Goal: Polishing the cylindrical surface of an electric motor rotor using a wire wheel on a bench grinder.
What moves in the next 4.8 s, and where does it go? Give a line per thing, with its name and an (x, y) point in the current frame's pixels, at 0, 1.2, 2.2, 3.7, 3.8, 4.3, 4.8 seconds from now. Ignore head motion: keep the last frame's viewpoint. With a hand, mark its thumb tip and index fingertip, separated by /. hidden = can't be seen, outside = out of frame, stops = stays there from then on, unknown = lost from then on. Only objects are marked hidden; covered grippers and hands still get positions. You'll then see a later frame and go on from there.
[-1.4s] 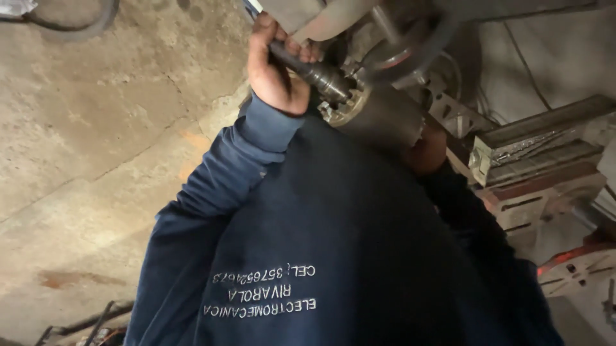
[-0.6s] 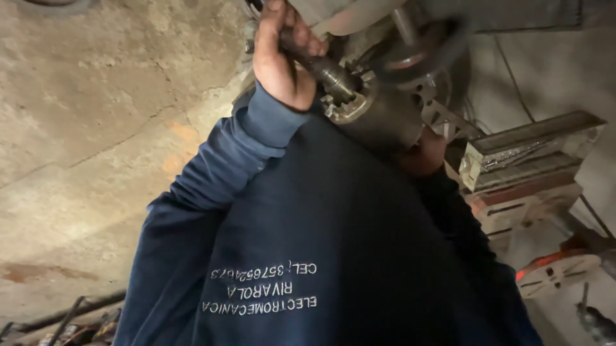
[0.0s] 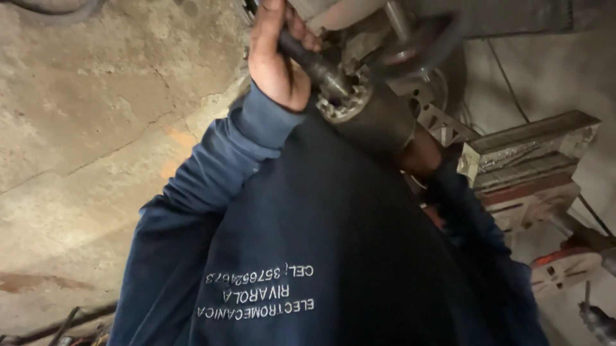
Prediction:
metal electric motor rotor with shaft: (371, 117) (367, 117) (300, 116) (388, 137) (378, 134) (421, 83) (446, 60)
left hand: (274, 8)/(283, 16) (267, 13)/(269, 7) (170, 124)/(190, 119) (297, 97)/(373, 70) (329, 84)/(399, 79) (410, 33)/(436, 39) (415, 2)/(437, 14)
right hand: (385, 140)/(383, 113) (382, 144)/(379, 125) (354, 116)/(359, 95) (395, 179)/(397, 151) (398, 175)/(395, 148) (425, 148)/(448, 126) (461, 125)/(482, 103)

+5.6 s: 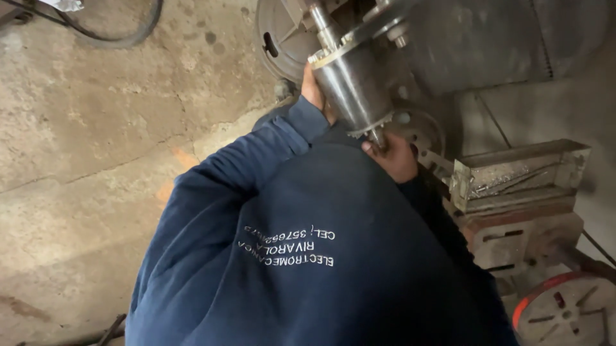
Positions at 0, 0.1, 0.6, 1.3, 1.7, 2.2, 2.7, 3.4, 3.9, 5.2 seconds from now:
metal electric motor rotor with shaft: (353, 89) (351, 84) (351, 72) (339, 113) (348, 92) (350, 85) (349, 81) (343, 79) (349, 79) (348, 102)
left hand: (309, 59)/(348, 59) (307, 55)/(344, 56) (303, 45)/(335, 40) (321, 65)/(348, 69) (331, 52)/(364, 52) (347, 53)/(369, 51) (324, 46)/(342, 45) (298, 53)/(327, 48) (274, 67)/(301, 66) (306, 56)/(344, 56)
right hand: (364, 148)/(368, 144) (362, 145)/(368, 140) (361, 138)/(363, 129) (366, 164)/(361, 149) (368, 156)/(362, 146) (372, 150)/(368, 137) (373, 144)/(368, 138) (371, 144)/(366, 132) (372, 144)/(372, 123) (362, 159)/(362, 142)

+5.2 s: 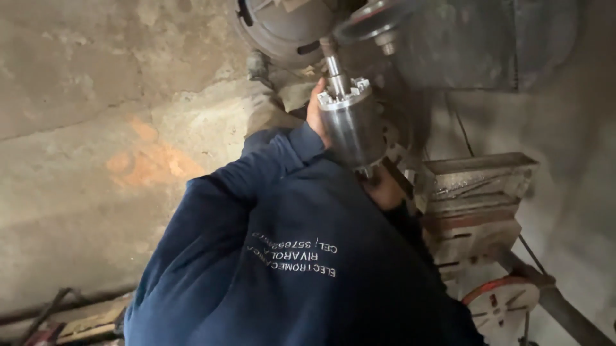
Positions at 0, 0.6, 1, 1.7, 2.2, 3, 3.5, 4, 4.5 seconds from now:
metal electric motor rotor with shaft: (353, 127) (366, 127) (368, 128) (364, 127) (368, 130) (368, 144) (366, 139) stops
left hand: (319, 80)/(358, 85) (330, 80)/(365, 84) (331, 78)/(363, 78) (331, 77)/(366, 80) (338, 81)/(369, 86) (349, 92)/(372, 99) (351, 98)/(369, 112) (355, 100)/(373, 109) (361, 90)/(379, 95)
right hand: (359, 181)/(360, 163) (371, 177)/(384, 175) (375, 174)/(389, 173) (373, 177)/(386, 163) (377, 182)/(392, 168) (376, 189)/(384, 169) (372, 182)/(381, 165) (376, 183)/(382, 173) (375, 179)/(385, 166)

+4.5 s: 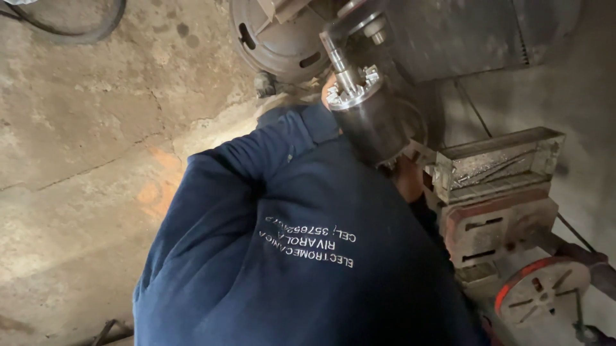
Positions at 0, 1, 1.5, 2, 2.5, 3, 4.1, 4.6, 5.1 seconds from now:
metal electric motor rotor with shaft: (369, 120) (372, 131) (371, 135) (373, 133) (373, 132) (365, 136) (380, 128) (378, 128) (361, 144)
left hand: (356, 75)/(375, 77) (340, 71)/(360, 77) (352, 76)/(377, 79) (356, 73)/(372, 85) (359, 77)/(376, 90) (325, 78)/(354, 77) (350, 70)/(371, 66) (345, 69)/(375, 67) (326, 93)/(351, 94)
right hand: (382, 165)/(391, 151) (385, 179)/(394, 148) (389, 179)/(395, 178) (392, 178)/(401, 177) (397, 175)/(399, 173) (393, 177)/(399, 160) (398, 169)/(409, 160) (392, 170)/(404, 158) (384, 186)/(391, 167)

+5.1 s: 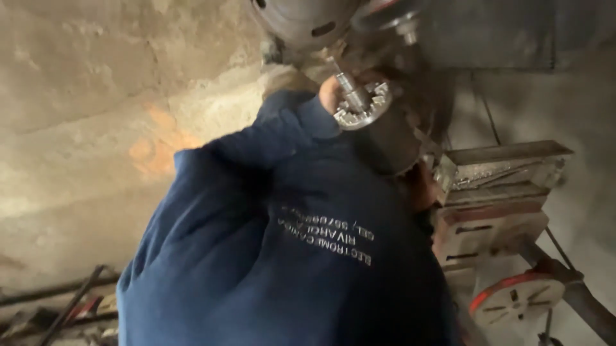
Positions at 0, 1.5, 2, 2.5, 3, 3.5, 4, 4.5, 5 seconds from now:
metal electric motor rotor with shaft: (379, 132) (385, 133) (382, 119) (394, 133) (406, 127) (397, 116) (390, 142) (400, 134) (403, 124)
left hand: (348, 73)/(375, 77) (378, 65)/(403, 70) (355, 54)/(383, 64) (386, 57)/(409, 68) (387, 65)/(410, 62) (362, 38)/(399, 42) (374, 83)/(397, 85) (390, 55)/(414, 57) (391, 51)/(414, 53)
right hand: (398, 178)/(408, 159) (397, 178)/(401, 173) (400, 181)/(407, 175) (406, 206)/(414, 198) (410, 178)/(423, 165) (421, 163)/(434, 152) (420, 164)/(429, 155) (419, 170)/(426, 164) (424, 166)/(428, 161)

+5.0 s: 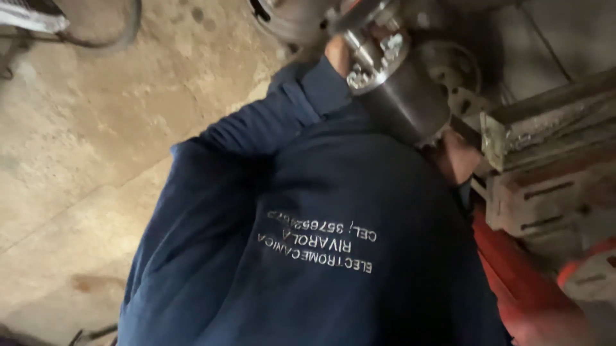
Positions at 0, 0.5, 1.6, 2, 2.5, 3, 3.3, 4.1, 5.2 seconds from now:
metal electric motor rotor with shaft: (401, 94) (388, 100) (370, 156) (365, 153) (364, 153) (371, 156) (368, 151) (365, 149) (303, 231)
left hand: (357, 23)/(385, 16) (338, 49)/(369, 48) (412, 144)/(405, 137) (409, 136)/(403, 128) (411, 138)/(402, 128) (427, 150)/(415, 134) (418, 140)/(402, 121) (415, 139)/(403, 121) (296, 234)/(294, 218)
right hand: (442, 132)/(446, 125) (422, 113)/(435, 95) (331, 170)/(333, 177) (325, 170)/(327, 173) (325, 166)/(326, 165) (328, 163)/(328, 166) (326, 164)/(328, 166) (326, 160)/(329, 165) (294, 222)/(280, 198)

